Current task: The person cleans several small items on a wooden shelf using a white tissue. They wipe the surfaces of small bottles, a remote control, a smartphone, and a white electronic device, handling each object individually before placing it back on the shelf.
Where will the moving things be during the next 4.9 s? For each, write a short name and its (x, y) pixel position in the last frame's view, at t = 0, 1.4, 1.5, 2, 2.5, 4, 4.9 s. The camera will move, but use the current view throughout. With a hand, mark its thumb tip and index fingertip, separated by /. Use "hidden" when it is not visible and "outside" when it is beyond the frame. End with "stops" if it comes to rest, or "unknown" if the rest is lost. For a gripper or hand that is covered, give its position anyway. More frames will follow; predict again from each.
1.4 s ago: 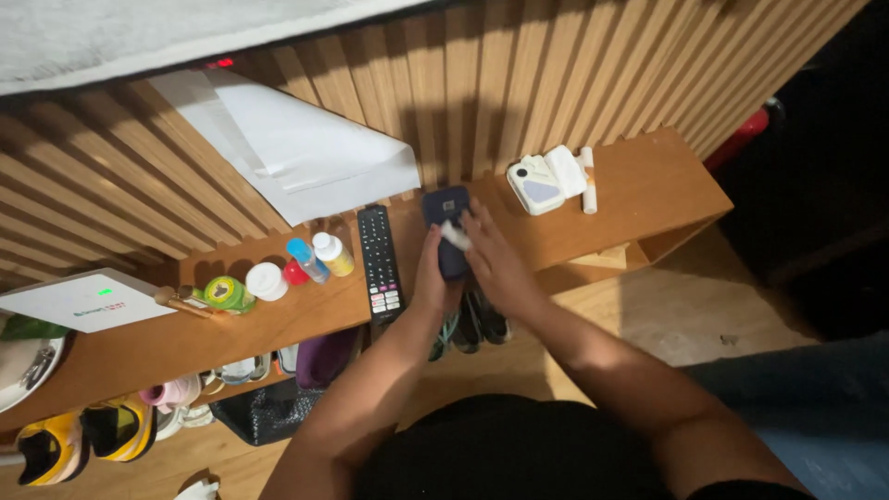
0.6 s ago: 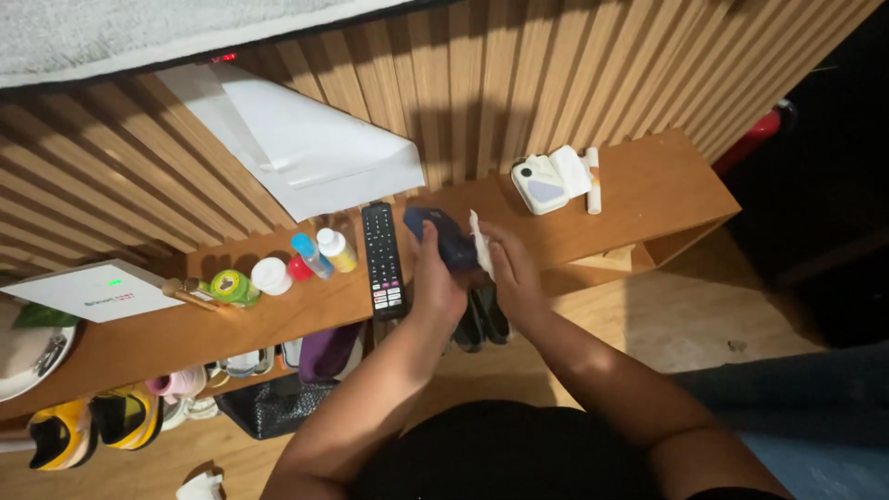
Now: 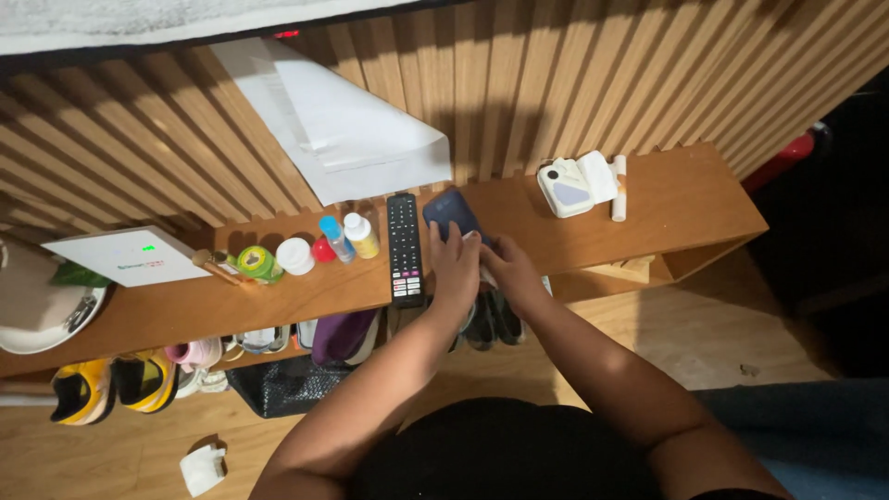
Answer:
crumpled white tissue: (486, 272) (565, 196) (562, 200) (552, 214) (537, 234) outside outside
white boxy electronic device: (564, 187) (564, 187) (560, 191) (570, 184) (532, 199) outside outside
left hand: (466, 225)/(436, 218) (517, 258)/(522, 225) (522, 265)/(531, 236) (526, 260)/(540, 241) (529, 241)/(492, 197) outside outside
right hand: (467, 244)/(468, 241) (561, 197)/(572, 186) (565, 189)/(577, 184) (553, 205)/(579, 180) (524, 252)/(526, 222) outside outside

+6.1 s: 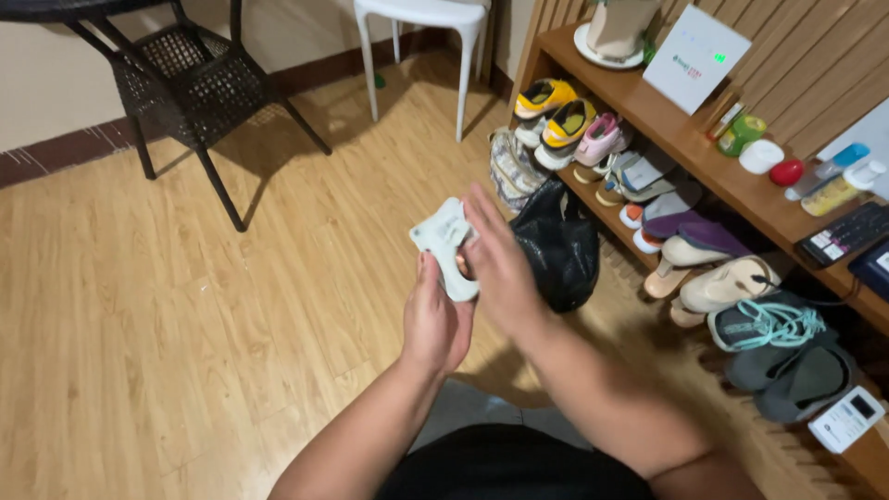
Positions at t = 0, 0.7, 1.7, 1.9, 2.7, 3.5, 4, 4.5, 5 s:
crumpled white tissue: hidden (511, 236) (500, 240) (461, 244) hidden (455, 316) (470, 296) (512, 245) (422, 263)
white boxy electronic device: (447, 250) (458, 266) (463, 263) (449, 248) (460, 277) (469, 262) (458, 253) (447, 248) (435, 252)
left hand: (428, 253)/(437, 224) (421, 240)/(467, 233) (445, 247)/(451, 226) (435, 246)/(425, 220) (429, 261)/(476, 234) (434, 244)/(487, 230) (431, 236)/(473, 229) (435, 231)/(453, 231) (437, 260)/(439, 249)
right hand: (471, 241)/(462, 200) (526, 214)/(505, 196) (499, 223)/(487, 195) (463, 260)/(459, 218) (471, 256)/(467, 202) (462, 312)/(440, 278) (465, 289)/(438, 253) (506, 237)/(487, 206) (438, 263)/(433, 211)

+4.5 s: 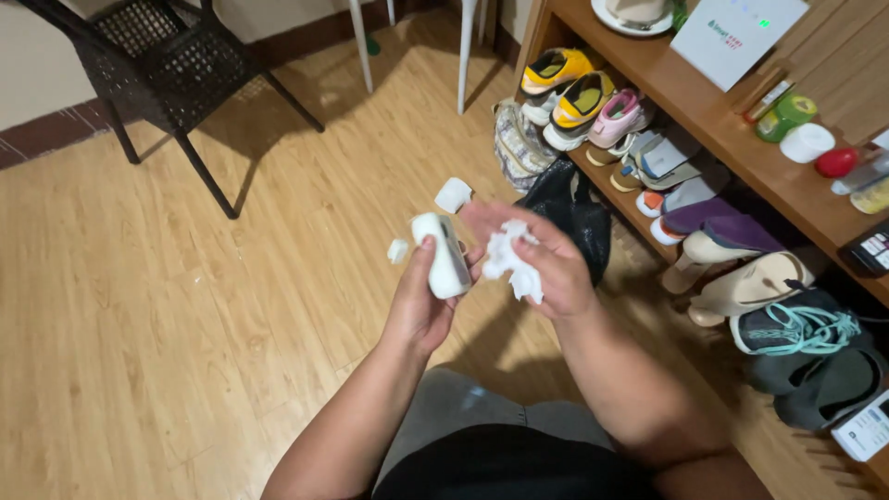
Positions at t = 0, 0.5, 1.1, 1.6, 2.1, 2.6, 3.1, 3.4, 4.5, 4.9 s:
crumpled white tissue: (513, 260) (411, 279) (445, 234) (474, 195) (472, 252) (458, 272) (449, 282) (463, 258) (591, 309) (780, 486)
white boxy electronic device: (440, 256) (429, 254) (434, 258) (478, 288) (469, 294) (464, 304) (460, 299) (447, 296) (613, 281) outside
left hand: (426, 239)/(448, 236) (431, 266)/(434, 251) (416, 247)/(422, 235) (484, 285)/(468, 247) (491, 302)/(474, 273) (484, 303)/(466, 279) (482, 294)/(461, 255) (465, 298)/(446, 259) (607, 318)/(582, 256) (858, 481)/(878, 411)
right hand: (506, 251)/(484, 215) (430, 277)/(422, 220) (443, 262)/(430, 220) (475, 207)/(460, 200) (482, 254)/(477, 214) (472, 292)/(469, 247) (477, 293)/(458, 283) (491, 274)/(479, 269) (570, 337)/(593, 300) (749, 465)/(809, 458)

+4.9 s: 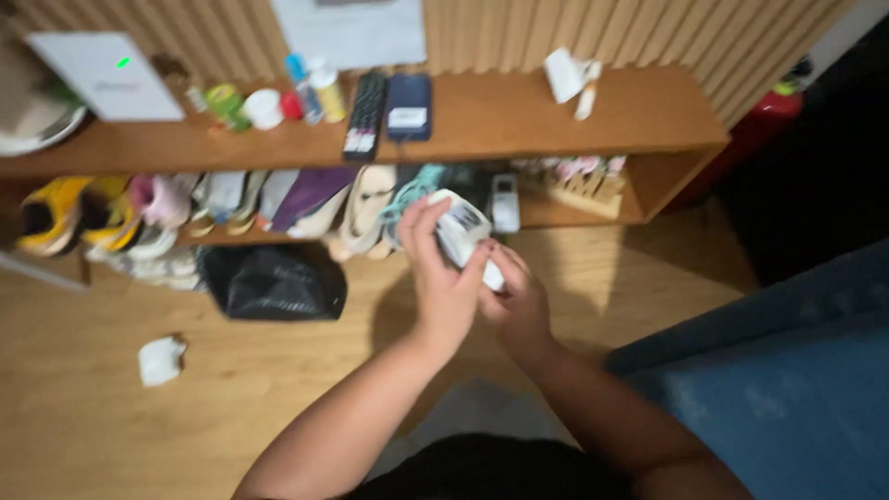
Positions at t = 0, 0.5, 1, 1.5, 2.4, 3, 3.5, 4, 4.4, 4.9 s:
crumpled white tissue: (492, 276) (597, 235) hidden hidden hidden (593, 176) (501, 196) (181, 386) (129, 454) (210, 423)
white boxy electronic device: (460, 229) (637, 148) (539, 84) (509, 81) (517, 79) stops
slim white and tan cosmetic tube: (588, 90) (588, 90) (588, 90) (588, 90) (607, 81) (579, 144) (408, 212) (209, 434) outside (214, 469)
left hand: (488, 244)/(442, 202) (614, 203)/(602, 147) (523, 132)/(507, 92) (500, 127)/(485, 93) (552, 196)/(556, 169) (548, 190)/(557, 174) (404, 209)/(418, 184) (214, 425)/(174, 375) outside/(96, 480) (243, 432)/(175, 424)
right hand: (471, 285)/(484, 243) (604, 209)/(602, 187) (524, 118)/(514, 104) (506, 114)/(496, 111) (583, 112)/(606, 95) (581, 177)/(590, 164) (514, 193)/(484, 168) (215, 372)/(135, 361) (163, 460)/(109, 452) (252, 426)/(211, 408)

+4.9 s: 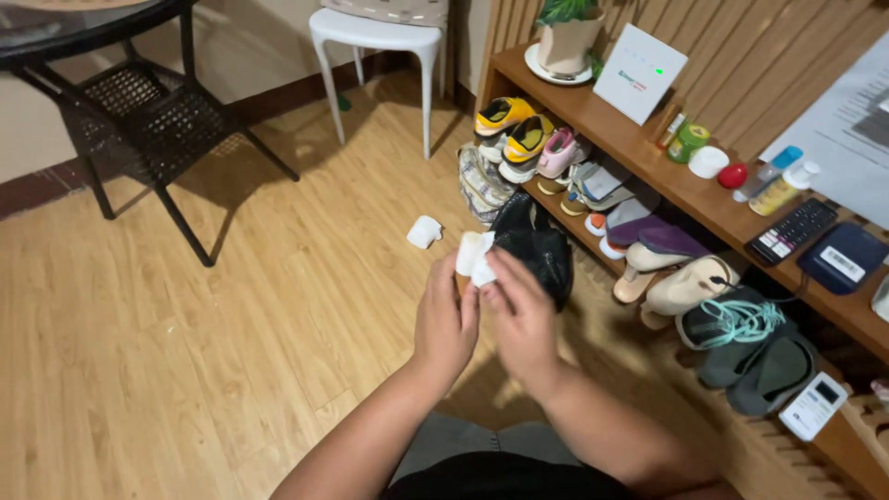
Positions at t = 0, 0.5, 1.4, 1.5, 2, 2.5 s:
crumpled white tissue: (479, 258) (482, 265) (471, 266) (477, 274) (492, 268) (486, 295)
slim white and tan cosmetic tube: (464, 278) (477, 284) (471, 285) (482, 301) (498, 311) (494, 315)
left hand: (479, 282)/(467, 241) (479, 300)/(474, 257) (466, 292)/(462, 251) (480, 299)/(477, 261) (503, 318)/(481, 289) (501, 326)/(481, 282)
right hand: (489, 284)/(490, 252) (491, 290)/(471, 268) (480, 293)/(463, 264) (486, 283)/(471, 252) (508, 264)/(495, 246) (495, 295)/(480, 273)

